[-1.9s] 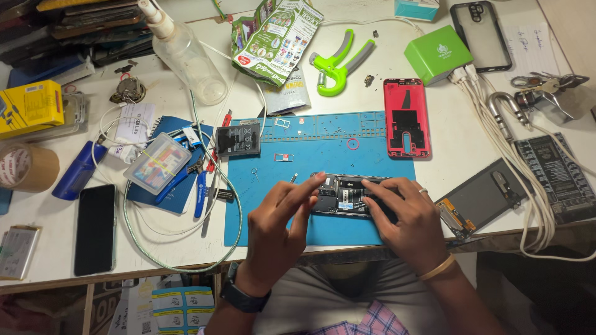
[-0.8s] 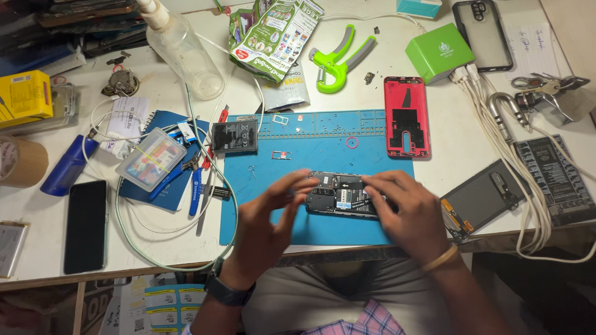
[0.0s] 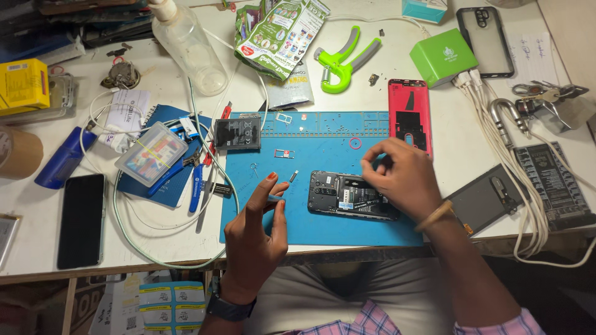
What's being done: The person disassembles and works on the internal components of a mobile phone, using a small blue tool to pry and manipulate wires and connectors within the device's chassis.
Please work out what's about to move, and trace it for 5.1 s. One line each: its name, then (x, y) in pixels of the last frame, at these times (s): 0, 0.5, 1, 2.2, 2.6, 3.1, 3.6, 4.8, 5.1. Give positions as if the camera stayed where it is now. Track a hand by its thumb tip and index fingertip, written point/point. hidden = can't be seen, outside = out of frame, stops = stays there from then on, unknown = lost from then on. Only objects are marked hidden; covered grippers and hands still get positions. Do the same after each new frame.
small light-blue precision screwdriver: (271, 199) (300, 219) (309, 222) (308, 176) (326, 174) (337, 164) (335, 163) (330, 159) (327, 171)
left hand: (281, 205)/(269, 175) (314, 228)/(271, 191) (325, 230)/(276, 193) (317, 185)/(288, 148) (332, 182)/(329, 153) (339, 170)/(354, 139) (339, 170)/(353, 136) (330, 173)/(356, 151) (325, 183)/(331, 183)
right hand: (366, 166)/(370, 164) (365, 225)/(365, 218) (365, 227)/(366, 217) (361, 206)/(363, 187) (362, 205)/(364, 189) (361, 205)/(363, 190) (360, 206)/(362, 190) (359, 207)/(355, 184) (358, 206)/(356, 186)

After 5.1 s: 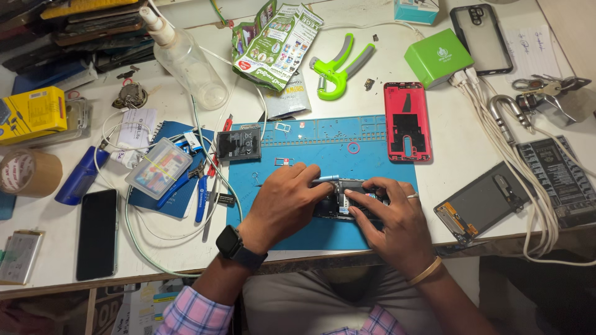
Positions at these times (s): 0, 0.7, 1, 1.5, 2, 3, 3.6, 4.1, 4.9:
small light-blue precision screwdriver: (319, 180) (314, 182) (307, 192) (305, 195) (263, 184) (254, 194) stops
tiny silver metal bracket: hidden hidden hidden hidden (294, 185) hidden hidden (334, 185) (337, 186)
left hand: (317, 192)/(324, 192) (312, 197)/(329, 189) (317, 203)/(322, 202) (323, 201)/(331, 195) (265, 202)/(273, 184) (297, 189)/(300, 176) (285, 191)/(291, 179) (326, 186)/(331, 180) (333, 186)/(336, 181)

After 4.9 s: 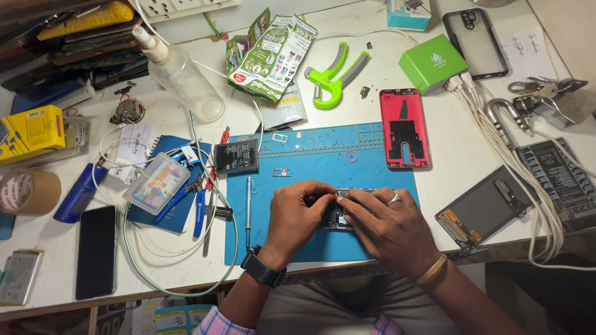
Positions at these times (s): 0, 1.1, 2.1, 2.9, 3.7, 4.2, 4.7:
left hand: (330, 195)/(334, 190) (326, 195)/(330, 191) (324, 202)/(334, 192) stops

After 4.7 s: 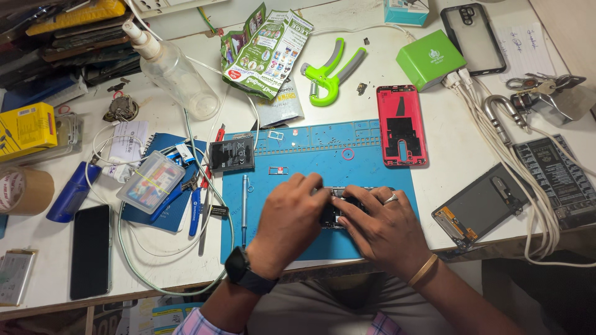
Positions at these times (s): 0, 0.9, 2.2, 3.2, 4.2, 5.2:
small light-blue precision screwdriver: (244, 209) (240, 189) (310, 162) (292, 179) (281, 181) (281, 184)
left hand: (319, 204)/(324, 197) (245, 200)/(237, 205) (321, 172)/(281, 131) (305, 185)/(250, 150) (297, 186)/(240, 157) (298, 189)/(239, 159)
right hand: (342, 223)/(336, 200) (338, 222)/(335, 200) (338, 225)/(336, 201) (336, 226)/(334, 199) (333, 209)/(335, 201) (333, 197)/(335, 194)

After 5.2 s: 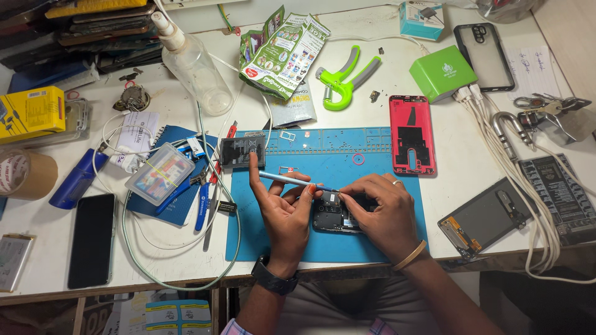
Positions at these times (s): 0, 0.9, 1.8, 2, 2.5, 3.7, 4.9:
small light-blue precision screwdriver: (294, 181) (286, 182) (287, 181) (287, 182) (278, 185) (293, 187) (293, 187)
left hand: (309, 188)/(253, 155) (303, 186)/(242, 158) (303, 187)/(243, 158) (304, 187)/(241, 158) (278, 196)/(278, 171) (341, 204)/(342, 189) (339, 196)/(333, 196)
right hand: (342, 198)/(345, 195) (359, 202)/(356, 191) (354, 223)/(345, 200) (356, 226)/(343, 200) (357, 223)/(346, 199) stops

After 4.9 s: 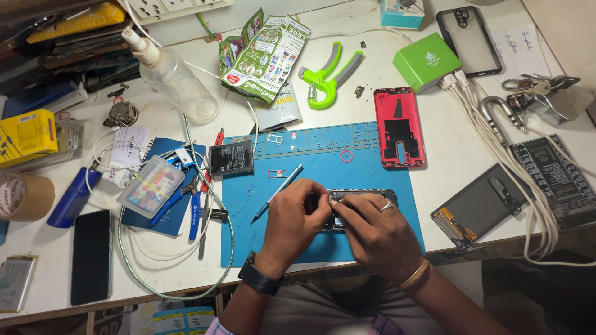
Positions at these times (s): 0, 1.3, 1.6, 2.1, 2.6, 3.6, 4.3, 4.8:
left hand: (326, 198)/(322, 198) (326, 195)/(326, 191) (327, 198)/(329, 192) (329, 196)/(330, 189) (330, 198)/(330, 195) (319, 211)/(329, 198) (317, 212)/(326, 195) (316, 209)/(327, 194)

